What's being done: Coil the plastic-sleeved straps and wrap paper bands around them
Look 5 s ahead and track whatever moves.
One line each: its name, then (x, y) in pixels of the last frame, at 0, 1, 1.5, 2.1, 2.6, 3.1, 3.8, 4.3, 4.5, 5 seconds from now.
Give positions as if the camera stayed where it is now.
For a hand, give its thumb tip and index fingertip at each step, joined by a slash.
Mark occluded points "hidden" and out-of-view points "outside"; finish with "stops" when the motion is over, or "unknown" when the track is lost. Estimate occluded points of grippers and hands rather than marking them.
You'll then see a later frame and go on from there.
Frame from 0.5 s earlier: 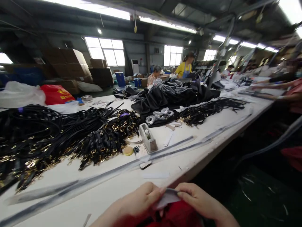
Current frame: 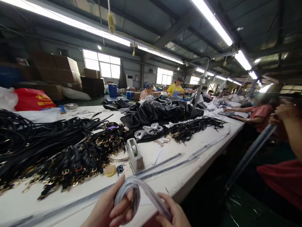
plastic-sleeved black strap: (134, 188) (144, 209) (144, 225) outside outside outside (149, 216) (142, 205) (139, 197) (147, 204)
left hand: (126, 176)/(132, 200) outside/(143, 222) outside outside outside outside (142, 226)/outside (138, 219)/outside (134, 198)/(143, 200) (124, 176)/(138, 188)
right hand: (157, 220)/(157, 197) outside outside/(148, 225) outside outside outside (162, 213)/(156, 205) (151, 208)/(148, 226) (145, 211)/outside (151, 204)/(153, 214)

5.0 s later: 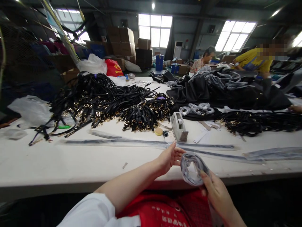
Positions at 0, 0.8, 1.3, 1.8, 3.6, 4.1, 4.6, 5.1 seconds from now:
plastic-sleeved black strap: (193, 169) (200, 164) (213, 160) (194, 168) (183, 192) (181, 180) (194, 187) (195, 179)
left hand: (177, 139)/(186, 154) (188, 153)/(193, 162) (189, 153)/(196, 166) (192, 155)/(191, 166) (179, 138)/(177, 140) (167, 129)/(164, 131) (185, 152)/(188, 150) (200, 185)/(207, 169)
right hand: (199, 172)/(197, 178) (203, 168)/(197, 171) (210, 167)/(209, 169) (197, 169)/(196, 178) unknown

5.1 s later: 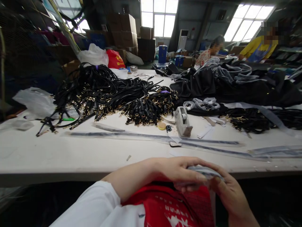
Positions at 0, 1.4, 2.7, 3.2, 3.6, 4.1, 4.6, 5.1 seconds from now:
plastic-sleeved black strap: (201, 175) (177, 202) (165, 155) (175, 149) (185, 154) (187, 154) (184, 151) (180, 168)
white paper band: (178, 154) (178, 154) (170, 156) (176, 165) (183, 172) (180, 163) (178, 153) (181, 152)
left hand: (208, 182)/(213, 166) (184, 187)/(185, 188) (167, 143)/(168, 146) (174, 143)/(175, 142) (185, 156)/(185, 150) (185, 155)/(187, 149) (181, 148)/(184, 145) (183, 153)/(184, 162)
right hand: (211, 175)/(205, 169) (174, 194)/(170, 197) (175, 163)/(175, 167) (177, 162)/(179, 172) (179, 157)/(180, 166) (181, 158)/(178, 164) (181, 157)/(177, 161) (188, 159)/(183, 155)

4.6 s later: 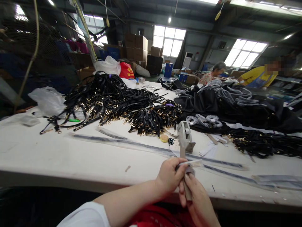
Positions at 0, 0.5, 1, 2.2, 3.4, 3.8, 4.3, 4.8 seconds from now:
plastic-sleeved black strap: (189, 168) (183, 187) (186, 184) (178, 176) (176, 164) (185, 163) (186, 160) (190, 168)
white paper band: (185, 170) (188, 168) (190, 176) (184, 171) (177, 162) (186, 162) (186, 159) (191, 168)
left hand: (186, 165)/(188, 162) (187, 171)/(188, 181) (190, 185)/(189, 161) (184, 166)/(189, 164) (177, 158)/(181, 154) (186, 159)/(189, 154) (188, 161)/(190, 155) (192, 173)/(197, 164)
right hand: (185, 175)/(181, 179) (192, 178)/(187, 173) (190, 175)/(191, 172) (188, 185)/(193, 166) (197, 155)/(197, 159) (189, 167)/(189, 174) (184, 164)/(181, 167) (186, 168)/(182, 167)

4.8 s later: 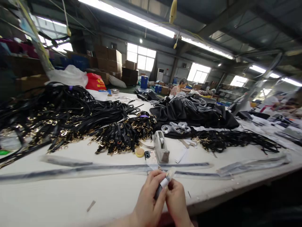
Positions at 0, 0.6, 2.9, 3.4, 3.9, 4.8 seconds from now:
plastic-sleeved black strap: (123, 168) (123, 168) (123, 168) (123, 168) (123, 168) (187, 202)
left hand: (164, 190)/(168, 177) (147, 190)/(152, 182) (119, 202)/(123, 197) (124, 205)/(125, 197) (119, 177)/(114, 166) outside
right hand: (160, 184)/(157, 184) (158, 191)/(156, 189) (178, 143)/(179, 143) unknown

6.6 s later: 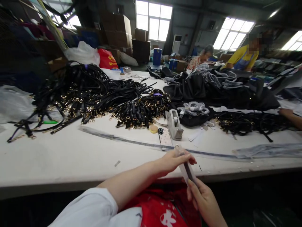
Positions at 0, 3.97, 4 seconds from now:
plastic-sleeved black strap: (186, 167) (198, 179) (195, 176)
left hand: (192, 156)/(195, 163) (202, 165)/(203, 191) (202, 164)/(204, 187)
right hand: (188, 181)/(185, 189) (194, 193)/(190, 179) (194, 190)/(190, 179)

